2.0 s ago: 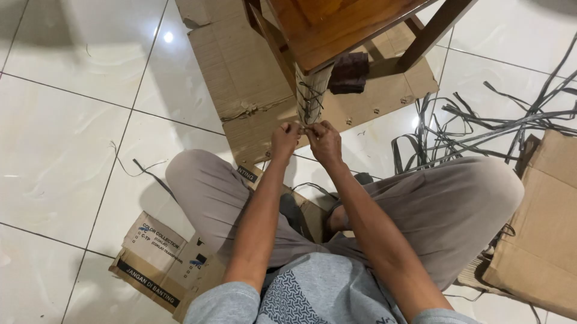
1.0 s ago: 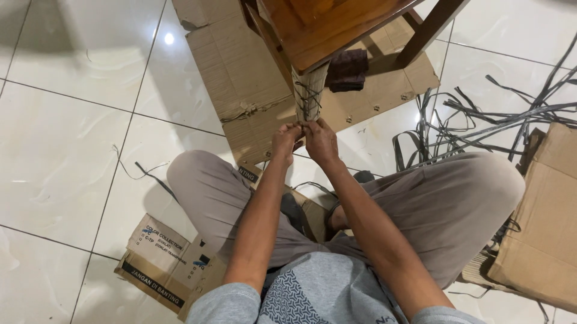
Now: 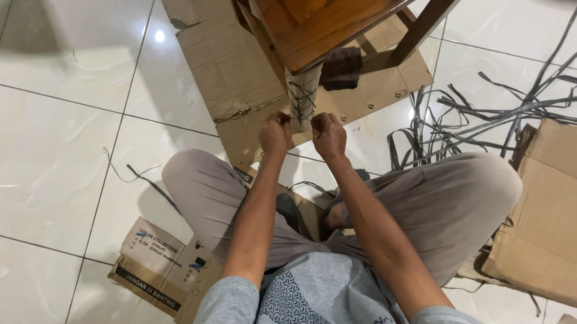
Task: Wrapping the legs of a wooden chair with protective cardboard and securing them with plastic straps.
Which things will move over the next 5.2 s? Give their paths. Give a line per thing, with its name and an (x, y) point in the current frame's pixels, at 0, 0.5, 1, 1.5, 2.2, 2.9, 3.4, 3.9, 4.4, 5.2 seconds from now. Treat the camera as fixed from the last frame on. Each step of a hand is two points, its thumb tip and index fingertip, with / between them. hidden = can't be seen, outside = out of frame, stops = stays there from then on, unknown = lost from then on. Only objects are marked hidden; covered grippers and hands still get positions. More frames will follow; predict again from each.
left hand: (290, 122)/(283, 119) (283, 121)/(280, 113) (281, 121)/(281, 116) (306, 132)/(304, 129) (303, 135)/(301, 132) (294, 138)/(297, 132) (289, 120)/(294, 126) (301, 120)/(288, 126) (302, 119)/(288, 125) (303, 126)/(298, 125)
right hand: (315, 128)/(316, 123) (316, 129)/(317, 123) (314, 128)/(316, 126) (303, 130)/(307, 133) (303, 124)/(305, 124) (306, 127)/(304, 124) stops

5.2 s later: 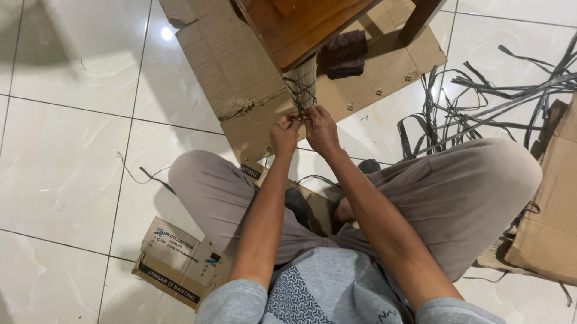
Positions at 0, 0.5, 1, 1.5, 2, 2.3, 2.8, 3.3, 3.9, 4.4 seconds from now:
left hand: (304, 118)/(299, 117) (299, 119)/(298, 117) (298, 116)/(291, 112) (298, 112)/(289, 110) (293, 115)/(292, 119) (303, 119)/(300, 120) (299, 117)/(295, 119) (308, 119)/(301, 121) (342, 144)/(342, 144) (346, 147)/(346, 146)
right hand: (306, 120)/(304, 115) (307, 119)/(306, 113) (305, 118)/(306, 115) (307, 118)/(311, 112) (304, 120)/(309, 118) (309, 120)/(310, 120) (304, 123)/(307, 123) (316, 134)/(319, 133) (358, 140)/(358, 141) (428, 150)/(426, 148)

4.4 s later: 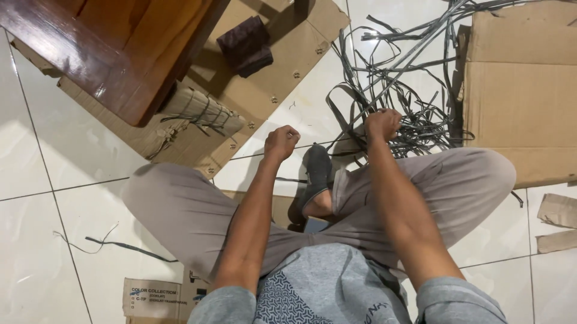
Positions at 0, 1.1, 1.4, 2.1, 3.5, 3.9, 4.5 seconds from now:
short dark plastic strap: (379, 110) (302, 112) (297, 111) (266, 108) (256, 121) (265, 110) (267, 113)
left hand: (296, 138)/(296, 137) (295, 125)/(295, 122) (303, 128)/(301, 125) (275, 112)/(280, 115) (236, 143)/(239, 138) (220, 137)/(223, 134) (254, 134)/(251, 138)
right hand: (380, 113)/(378, 112) (312, 102)/(319, 87) (293, 112)/(297, 103) (285, 116)/(284, 109) (261, 106)/(261, 108) (276, 106)/(277, 107) (282, 128)/(283, 129)

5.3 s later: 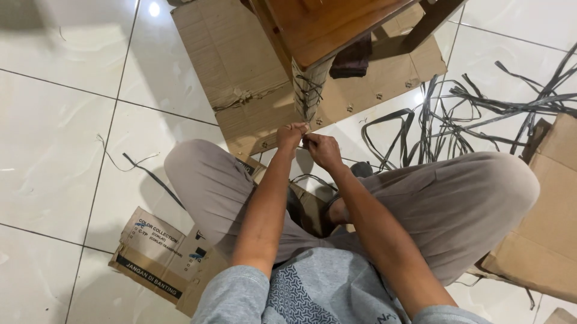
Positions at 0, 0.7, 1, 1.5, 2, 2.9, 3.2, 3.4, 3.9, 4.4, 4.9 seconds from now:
short dark plastic strap: (306, 131) (311, 124) (309, 126) (308, 125) (308, 123) (302, 123) (301, 121) (301, 119) (303, 120) (303, 122) (306, 124)
left hand: (306, 127)/(306, 125) (308, 133)/(308, 130) (300, 126)/(301, 131) (295, 123)/(300, 124) (305, 124)/(304, 126) (287, 120)/(285, 127) (294, 122)/(282, 118) (290, 122)/(283, 118) (289, 116)/(287, 120) (291, 122)/(290, 121) (293, 124)/(293, 133)
right hand: (310, 142)/(305, 142) (311, 124)/(314, 123) (310, 128)/(310, 125) (308, 127)/(312, 126) (308, 125)/(313, 123) (311, 131)/(312, 128) (312, 131)/(314, 128) (312, 130)/(315, 128) (313, 129)/(316, 128) (308, 128)/(308, 124) (304, 125)/(302, 127)

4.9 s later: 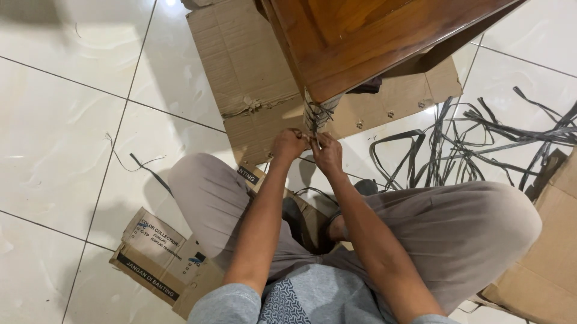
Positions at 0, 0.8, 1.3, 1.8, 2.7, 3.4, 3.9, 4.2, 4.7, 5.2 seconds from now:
wooden chair: (367, 34) (367, 34) (367, 34) (367, 34) (367, 34) (367, 34) (367, 34) (367, 34) outside outside
short dark plastic strap: (313, 136) (312, 134) (314, 132) (312, 133) (311, 128) (310, 124) (310, 129) (282, 152) stops
flat cardboard sheet with paw prints: (283, 80) (283, 80) (283, 80) (283, 80) (283, 80) (283, 80) (283, 80) (283, 80) (283, 80) (254, 92)
left hand: (300, 135)/(299, 144) (306, 129)/(303, 130) (308, 130)/(307, 134) (307, 132)/(305, 128) (306, 130)/(299, 136) (304, 121)/(291, 118) (295, 105)/(291, 107) (282, 65)/(282, 64) outside outside
right hand: (310, 138)/(308, 140) (316, 134)/(315, 136) (314, 135)/(315, 134) (310, 136)/(313, 136) (312, 133)/(314, 134) (311, 139)/(314, 143) (318, 146)/(321, 149) (335, 118)/(340, 116) (353, 35)/(406, 4) (329, 46)/(356, 22)

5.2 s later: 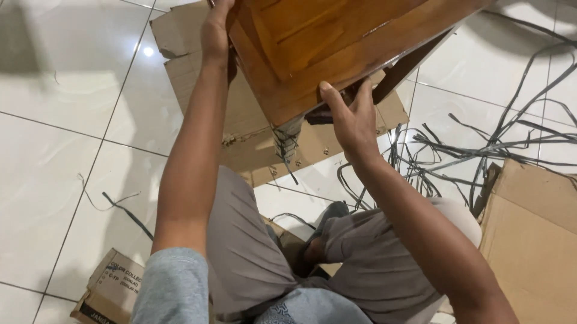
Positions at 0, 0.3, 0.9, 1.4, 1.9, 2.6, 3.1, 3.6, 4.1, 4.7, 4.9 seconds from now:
wooden chair: (329, 40) (330, 32) (326, 12) (327, 13) (332, 29) (283, 41) (281, 20) outside outside (256, 5) (250, 8)
flat cardboard sheet with paw prints: (257, 126) (246, 125) (253, 120) (265, 120) (279, 130) (290, 150) (276, 139) (267, 112) (264, 104) (282, 115) (277, 115)
left hand: outside/(243, 2) outside outside outside (249, 14)/(255, 11) (258, 78)/(260, 79) (227, 75)/(232, 71) (225, 38)/(231, 34) (200, 24)/(201, 19) (225, 65)/(231, 61) (219, 65)/(224, 63)
right hand: (325, 90)/(343, 73) (325, 92)/(351, 78) (346, 72)/(364, 62) (377, 46)/(380, 32) (424, 23)/(412, 38) outside (371, 64)/(391, 32) (364, 3)/outside outside outside outside

